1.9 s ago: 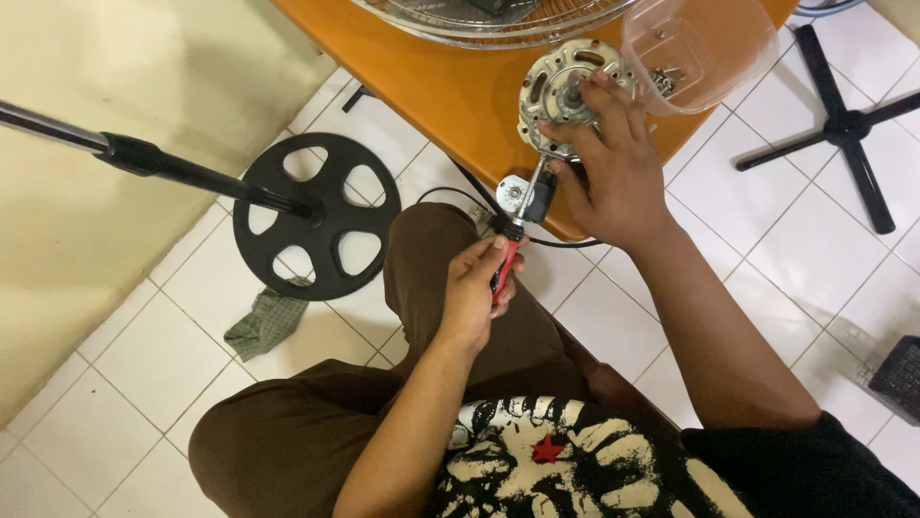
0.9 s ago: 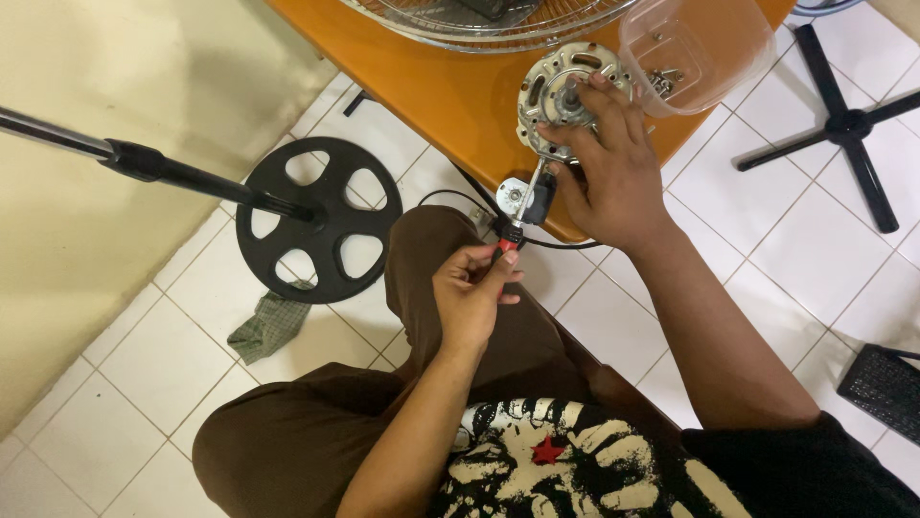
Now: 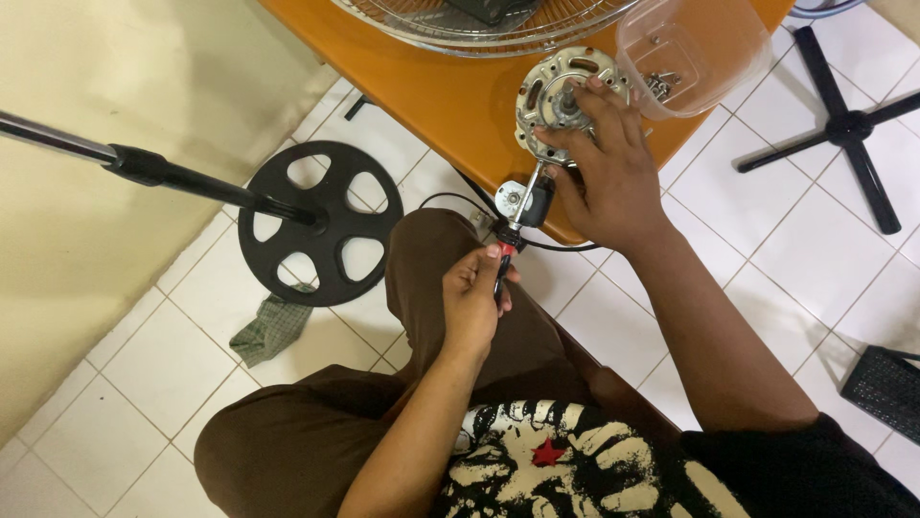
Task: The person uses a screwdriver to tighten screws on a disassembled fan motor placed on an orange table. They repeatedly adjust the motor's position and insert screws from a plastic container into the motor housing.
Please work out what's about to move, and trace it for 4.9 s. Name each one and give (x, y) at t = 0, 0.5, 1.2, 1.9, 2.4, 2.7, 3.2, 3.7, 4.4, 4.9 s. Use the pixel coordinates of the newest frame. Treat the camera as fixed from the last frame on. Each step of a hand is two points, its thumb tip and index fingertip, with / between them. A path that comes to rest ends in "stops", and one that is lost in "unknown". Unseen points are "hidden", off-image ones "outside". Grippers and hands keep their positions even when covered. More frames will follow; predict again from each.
left hand: (493, 246)/(514, 258) (521, 254)/(499, 253) (515, 258)/(505, 262) (508, 254)/(523, 267) (518, 260)/(501, 265) (516, 258)/(500, 266) (512, 256)/(515, 264) (505, 253)/(521, 266) (524, 263)/(505, 264) (519, 259)/(512, 265)

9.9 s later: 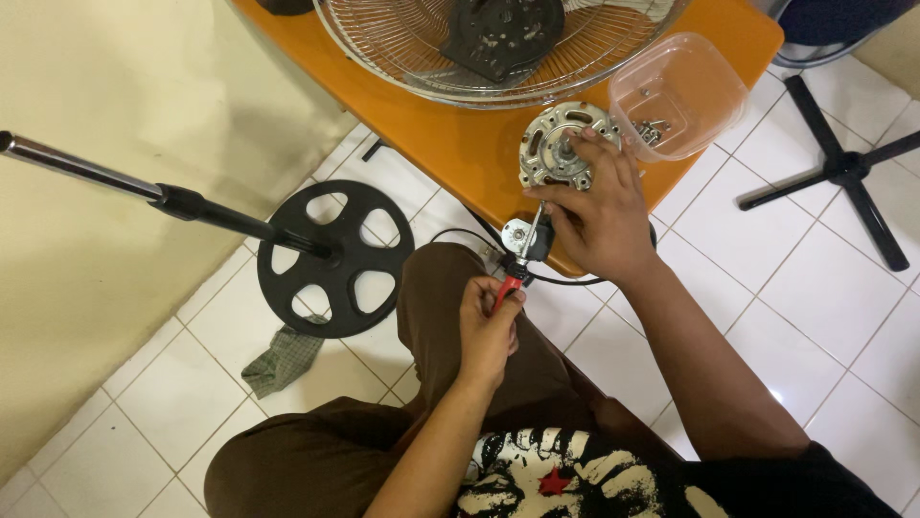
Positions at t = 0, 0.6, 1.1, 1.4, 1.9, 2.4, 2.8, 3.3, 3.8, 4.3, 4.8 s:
left hand: (519, 291)/(504, 292) (501, 286)/(510, 297) (513, 291)/(507, 290) (515, 291)/(504, 294) (507, 288)/(518, 297) (518, 292)/(504, 296) (505, 288)/(511, 297) (519, 294)/(504, 295) (499, 288)/(508, 297) (515, 293)/(498, 295) (507, 292)/(510, 302)

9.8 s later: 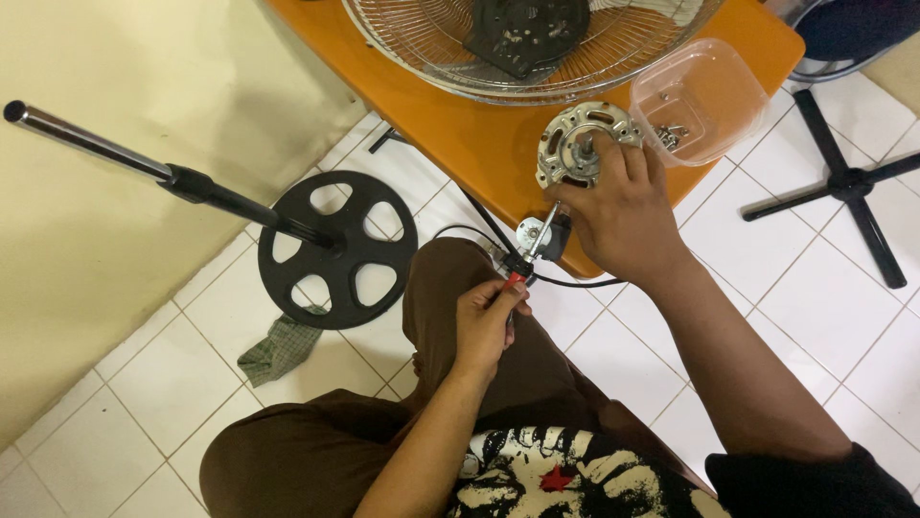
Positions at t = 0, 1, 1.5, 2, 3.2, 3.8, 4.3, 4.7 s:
red and black screwdriver: (525, 266) (524, 267) (523, 270) (521, 271) (465, 224) (485, 208) (511, 192) (520, 185)
left hand: (518, 285)/(526, 297) (520, 287)/(523, 296) (519, 289)/(522, 297) (518, 288)/(520, 298) (501, 247)/(485, 247) (513, 231)/(497, 231) (549, 226)/(523, 210) (563, 227)/(526, 203)
right hand: (571, 207)/(551, 189) (568, 210)/(553, 197) (566, 212)/(555, 204) (561, 213)/(552, 203) (566, 211)/(552, 203) (582, 220)/(557, 212) (586, 236)/(568, 218) (592, 229)/(565, 225)

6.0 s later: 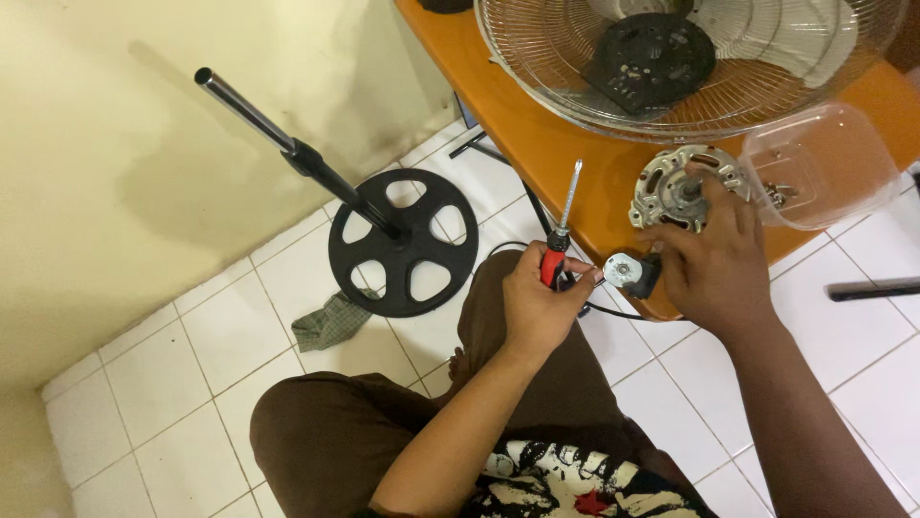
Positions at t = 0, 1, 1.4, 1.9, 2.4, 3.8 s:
red and black screwdriver: (559, 239) (568, 240) (578, 238) (594, 222) (611, 212) (623, 240)
left hand: (597, 271)/(570, 262) (604, 273)/(575, 267) (615, 270)/(588, 265) (644, 268)/(610, 256) (665, 262)/(632, 248) (647, 273)/(621, 272)
right hand: (667, 248)/(647, 236) (657, 252)/(648, 235) (654, 255)/(652, 223) (656, 286)/(668, 252) (676, 268)/(684, 248) (779, 189)/(789, 182)

